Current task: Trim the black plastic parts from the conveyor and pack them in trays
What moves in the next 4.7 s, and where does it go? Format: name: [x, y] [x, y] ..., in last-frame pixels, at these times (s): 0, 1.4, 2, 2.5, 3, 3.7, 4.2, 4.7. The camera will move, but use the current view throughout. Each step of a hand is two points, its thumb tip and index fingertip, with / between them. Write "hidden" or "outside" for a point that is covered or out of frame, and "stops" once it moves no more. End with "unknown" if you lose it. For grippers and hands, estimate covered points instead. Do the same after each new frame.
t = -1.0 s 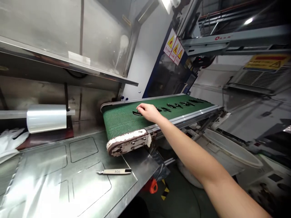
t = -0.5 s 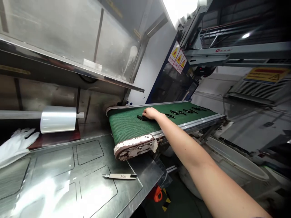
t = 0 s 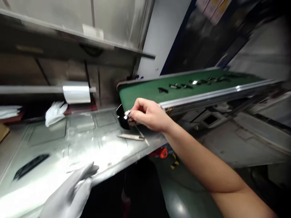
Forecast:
black plastic part: [122, 117] [114, 202] [117, 186] [112, 204] [119, 208] [108, 213] hidden hidden
small black plastic sprue: hidden [122, 194] [124, 186] [120, 195] [120, 196] [121, 196] hidden hidden
left hand: [89, 178]/[92, 163] [97, 201]/[122, 178] [95, 189]/[121, 183] [104, 201]/[116, 182] [127, 217]/[124, 197] [110, 213]/[117, 196] unknown
right hand: [132, 113]/[132, 115] [123, 189]/[127, 202] [124, 192]/[122, 187] [124, 201]/[118, 192] [122, 202]/[122, 201] [121, 200]/[118, 198] unknown

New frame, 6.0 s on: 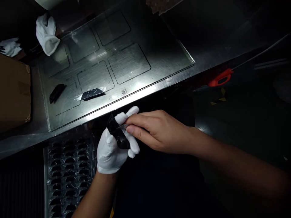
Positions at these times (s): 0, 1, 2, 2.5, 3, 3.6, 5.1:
black plastic part: [117, 132] [118, 137] [114, 133] [117, 135] [120, 131] [123, 133] [104, 127]
utility knife marked A06: [125, 126] [129, 131] [128, 128] [128, 128] [131, 136] [128, 120] [129, 124]
left hand: [108, 135]/[124, 115] [110, 135]/[127, 123] [102, 131]/[121, 120] [107, 131]/[126, 121] [112, 129]/[127, 120] [117, 131]/[134, 123] [97, 128]/[103, 119]
right hand: [128, 131]/[124, 129] [133, 134]/[134, 136] [131, 133]/[127, 131] [133, 132]/[134, 132] [136, 138]/[134, 137] [136, 120]/[126, 115] [133, 124]/[136, 124]

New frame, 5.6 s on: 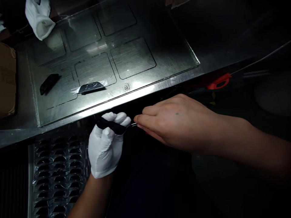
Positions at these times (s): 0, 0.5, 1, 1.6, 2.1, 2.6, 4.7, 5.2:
utility knife marked A06: [134, 125] [135, 113] [132, 123] [133, 124] [132, 125] [135, 127] [158, 53] [158, 53]
red air blow gun: [219, 82] [219, 82] [219, 82] [219, 82] [219, 82] [219, 82] [277, 119] [271, 120]
left hand: [108, 126]/[113, 117] [101, 126]/[107, 115] [103, 123]/[110, 114] [108, 121]/[113, 113] [107, 121]/[113, 113] [111, 122]/[117, 114] unknown
right hand: [144, 124]/[143, 126] [144, 115]/[138, 116] [142, 121]/[141, 123] [144, 122]/[143, 124] [142, 124]/[140, 124] [144, 126]/[149, 129] outside/[257, 109] unknown

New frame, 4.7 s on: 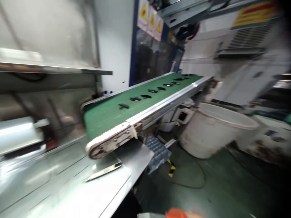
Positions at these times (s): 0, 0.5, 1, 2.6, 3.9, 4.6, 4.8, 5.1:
utility knife marked A06: [104, 172] [104, 172] [104, 172] [104, 172] [109, 169] outside outside [100, 173]
red air blow gun: [176, 214] [178, 213] [179, 213] hidden [149, 177] stops

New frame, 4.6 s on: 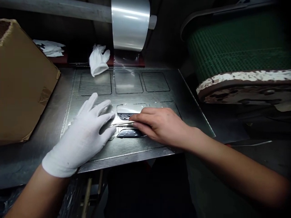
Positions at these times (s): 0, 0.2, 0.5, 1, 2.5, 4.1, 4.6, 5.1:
black plastic part: [130, 133] [130, 133] [130, 133] [117, 174] outside hidden hidden hidden
black plastic part: outside outside outside outside outside outside [266, 76] [195, 143]
utility knife marked A06: [127, 123] [136, 121] [184, 114] [181, 114] stops
left hand: [114, 126]/[116, 119] [116, 126]/[116, 119] [122, 132]/[124, 124] [126, 167]/[132, 174] outside unknown
right hand: [137, 124]/[131, 119] [147, 124]/[142, 120] [199, 122]/[190, 114] [194, 148]/[186, 137] [143, 155]/[143, 157] [174, 174]/[169, 169] outside [257, 166]/[233, 153]

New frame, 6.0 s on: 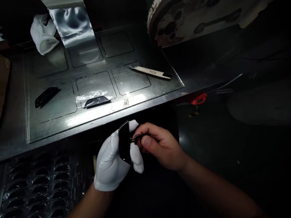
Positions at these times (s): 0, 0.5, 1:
black plastic part: [125, 142] [128, 149] [126, 134]
left hand: [115, 132]/[135, 122] [126, 126]/[124, 116] [105, 124]/[116, 121]
right hand: [140, 139]/[135, 140] [135, 140]/[140, 145] [137, 135]/[137, 139]

